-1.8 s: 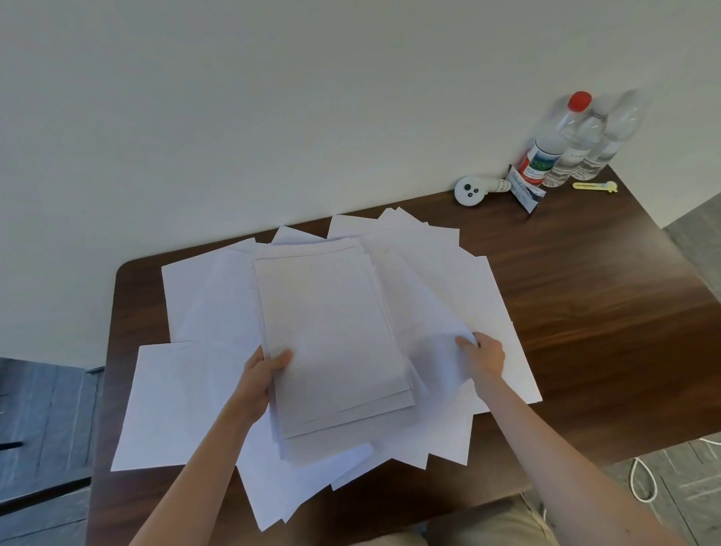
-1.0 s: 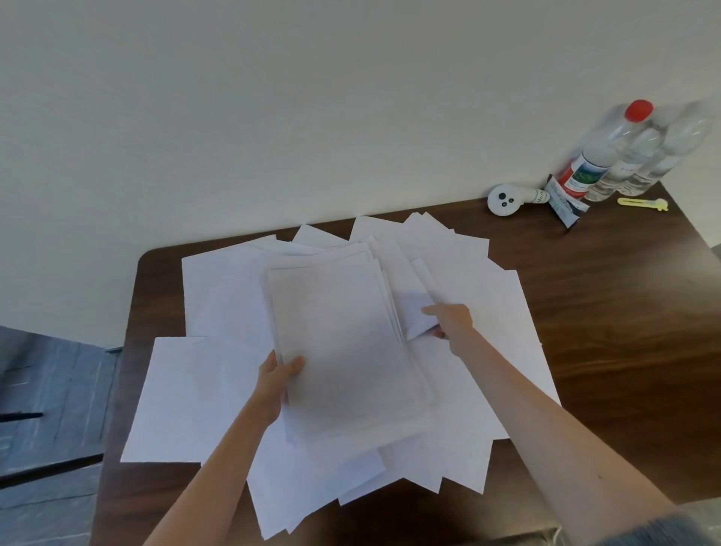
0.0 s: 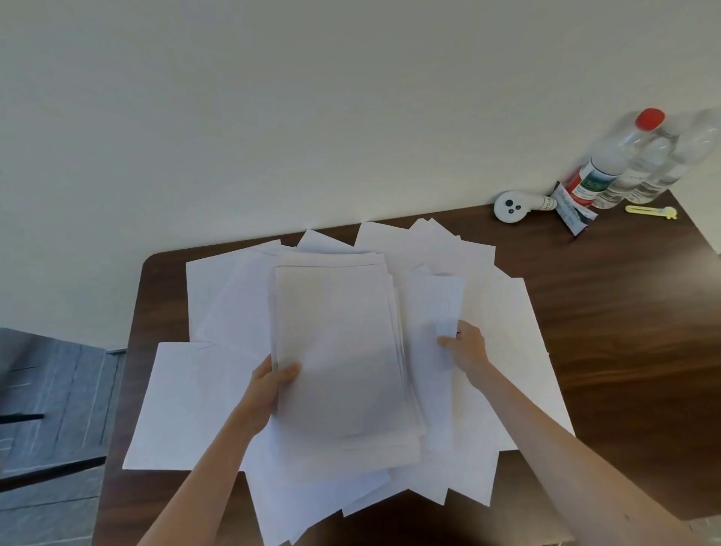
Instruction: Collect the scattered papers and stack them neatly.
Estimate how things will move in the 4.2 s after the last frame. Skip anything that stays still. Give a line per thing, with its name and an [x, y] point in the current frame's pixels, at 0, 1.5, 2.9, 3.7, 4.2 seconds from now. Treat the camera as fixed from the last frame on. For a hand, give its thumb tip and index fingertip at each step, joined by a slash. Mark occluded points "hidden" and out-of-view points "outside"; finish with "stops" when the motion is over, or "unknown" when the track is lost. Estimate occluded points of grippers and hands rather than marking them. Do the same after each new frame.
stack of white papers: [341, 360] [425, 366] [455, 348] [452, 338] [454, 344]
white paper sheet: hidden [311, 334] [352, 344] [341, 329] [363, 376]
left hand: [299, 369]/[300, 353] [388, 370]/[382, 363] [380, 384]/[382, 390] [327, 362]/[339, 357] [341, 366]/[323, 348]
right hand: [442, 345]/[439, 335] [454, 337]/[443, 328] [501, 364]/[491, 349] [499, 356]/[492, 342] [497, 358]/[490, 344]

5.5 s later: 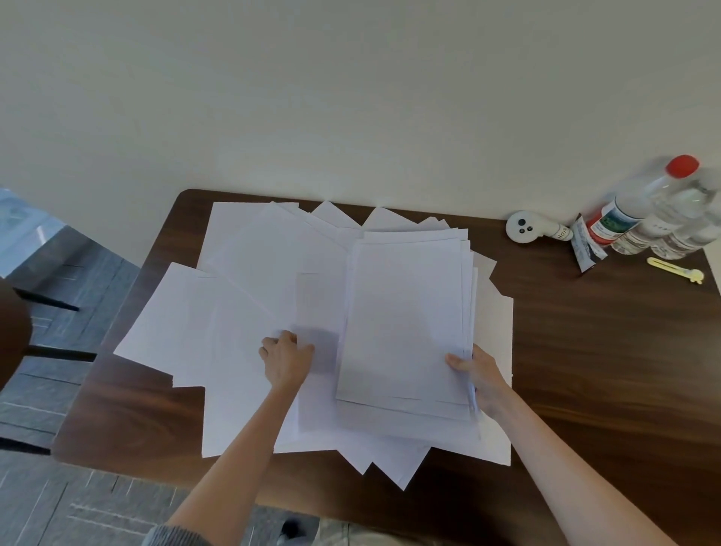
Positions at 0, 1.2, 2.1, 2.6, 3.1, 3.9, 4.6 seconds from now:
stack of white papers: [408, 330] [361, 335] [340, 295] [393, 329] [396, 330] [365, 290] [358, 310]
white paper sheet: hidden [448, 323] [428, 348] [442, 357] hidden hidden hidden
white paper sheet: [276, 253] [276, 253] [276, 253] [276, 253] [276, 253] [276, 253] [266, 242]
left hand: [307, 349]/[297, 348] [329, 322]/[335, 328] [306, 293]/[310, 292] [359, 315]/[363, 310] [351, 303]/[348, 306] [269, 283]/[270, 282] [264, 262]/[257, 265]
right hand: [444, 354]/[446, 342] [394, 356]/[393, 342] [442, 359]/[447, 359] [465, 323]/[453, 328] [434, 343]/[435, 324] [405, 302]/[407, 283] [391, 313]/[395, 297]

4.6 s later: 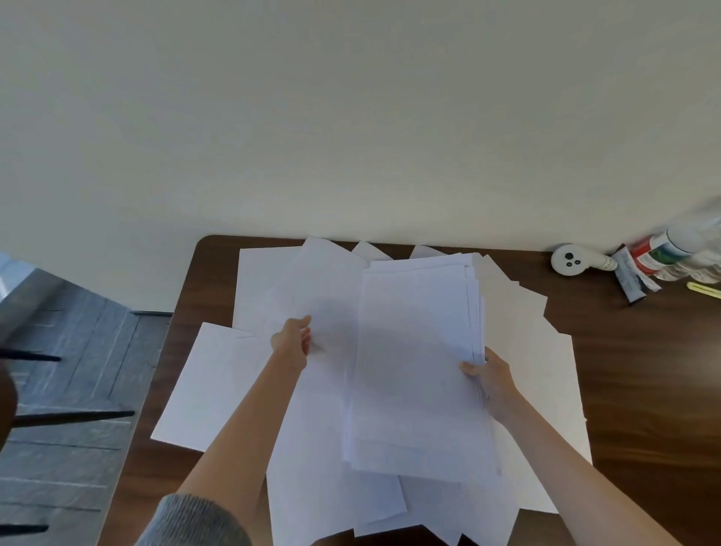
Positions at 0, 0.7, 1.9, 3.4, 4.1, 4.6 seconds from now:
stack of white papers: [420, 366] [415, 368] [415, 367] [404, 392] [408, 389] [415, 380]
white paper sheet: [319, 304] [321, 276] [411, 347] hidden hidden hidden
white paper sheet: hidden hidden [297, 382] [296, 434] [302, 389] [310, 372]
left hand: [312, 321]/[306, 326] [303, 264]/[316, 264] [374, 316]/[373, 338] [286, 429]/[277, 445] [273, 371]/[274, 386] [293, 349]/[282, 348]
right hand: [459, 369]/[458, 350] [455, 369]/[454, 352] [451, 357]/[451, 360] [445, 412]/[447, 390] [447, 406]/[448, 386] [451, 394]/[453, 376]

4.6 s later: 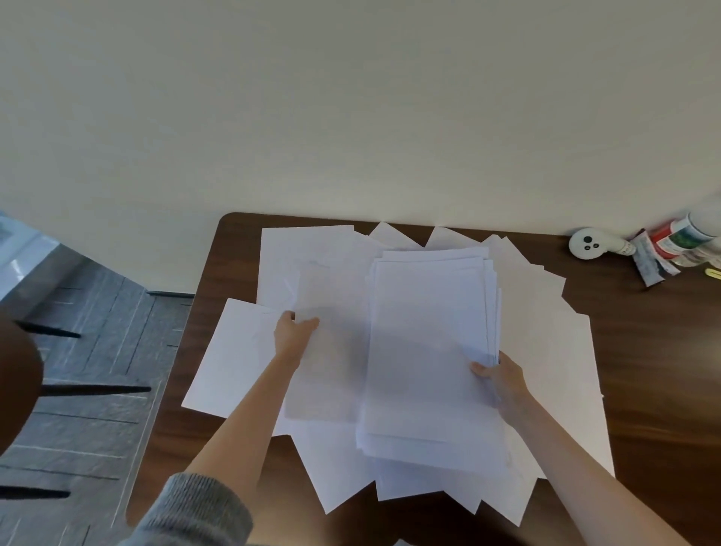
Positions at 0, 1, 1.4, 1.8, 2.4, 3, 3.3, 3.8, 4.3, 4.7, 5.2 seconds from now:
stack of white papers: [434, 355] [454, 326] [457, 325] [460, 320] [458, 324] [445, 321] [435, 333] [440, 323] [432, 341] [429, 344] [406, 329]
white paper sheet: [331, 343] [328, 321] [321, 302] [333, 302] [341, 305] [326, 309] [330, 310] [329, 285] [334, 321] stops
left hand: [315, 321]/[304, 321] [293, 306]/[301, 305] [269, 285]/[283, 293] [329, 343]/[323, 339] [301, 330]/[299, 341] [303, 338]/[282, 339] [312, 323]/[304, 334] [317, 314]/[315, 306] [316, 288]/[307, 284] [316, 323]/[319, 317] [330, 305]/[336, 312]
right hand: [470, 367]/[472, 351] [487, 358]/[486, 342] [492, 355]/[491, 340] [493, 348]/[495, 334] [490, 351]/[492, 336] [477, 344]/[478, 328] [469, 351]/[473, 336] [474, 343]/[473, 331] [476, 348]/[474, 331] [465, 353]/[465, 336] [443, 336]/[443, 322]

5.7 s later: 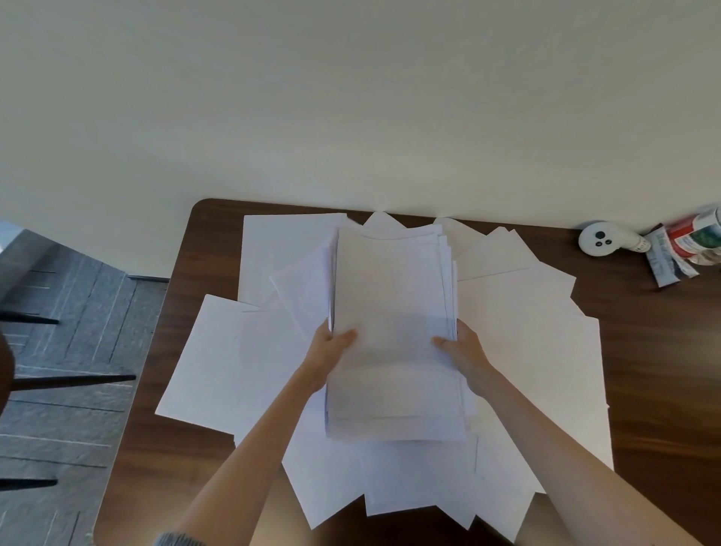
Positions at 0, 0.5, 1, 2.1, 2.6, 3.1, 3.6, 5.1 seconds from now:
stack of white papers: [394, 332] [350, 330] [336, 354] [332, 361] [326, 364] [349, 376] [350, 375] [404, 301]
white paper sheet: hidden [456, 355] [456, 355] [446, 368] [421, 368] [389, 367] [352, 375] hidden
left hand: [354, 335]/[355, 324] [308, 338]/[311, 329] [295, 364]/[290, 349] [293, 371]/[281, 358] [311, 367]/[309, 357] [328, 400]/[318, 377] [320, 379]/[315, 372] [362, 302]/[359, 293]
right hand: [434, 340]/[434, 328] [480, 382]/[476, 369] [462, 407]/[488, 385] [478, 348]/[491, 377] [472, 312]/[460, 310] [453, 308]/[441, 317] [407, 372]/[413, 362] [523, 363]/[537, 336]

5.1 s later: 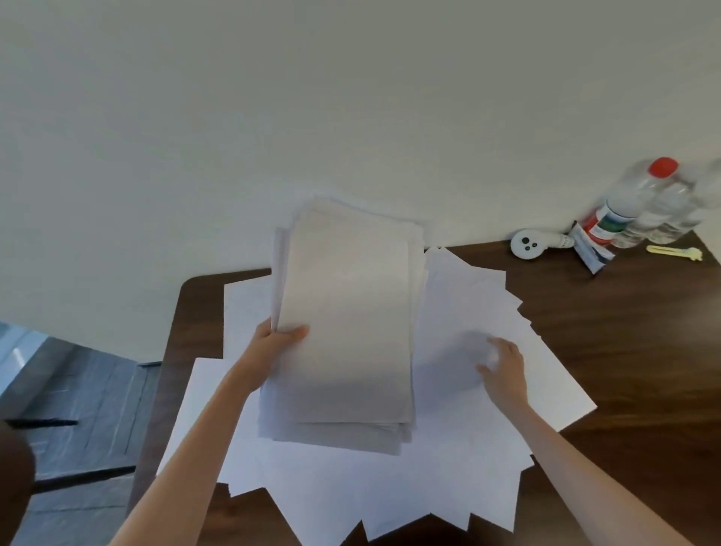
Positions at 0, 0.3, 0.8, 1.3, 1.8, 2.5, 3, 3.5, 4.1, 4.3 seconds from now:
stack of white papers: [347, 326] [408, 344] [443, 354] [440, 351] [439, 344] [419, 355] [411, 356] [425, 375] [443, 379] [452, 380]
white paper sheet: [462, 360] [493, 380] [506, 401] [504, 403] [515, 383] [516, 372] [501, 351] [509, 354] [528, 361] [534, 364]
left hand: [309, 332]/[310, 326] [371, 337]/[372, 330] [414, 332]/[404, 325] [415, 328]/[414, 340] [402, 347]/[399, 338] [383, 377]/[383, 367] [383, 384]/[377, 374] [398, 407]/[390, 397] [419, 411]/[410, 402] [426, 411]/[419, 400]
right hand: [479, 367]/[487, 340] [516, 372]/[515, 376] [508, 378]/[507, 374] [501, 369]/[502, 368] [523, 375]/[539, 368] [545, 375]/[545, 382] [529, 378]/[532, 378] [530, 353]/[544, 368] [574, 390]/[576, 393] [571, 390]/[585, 385]

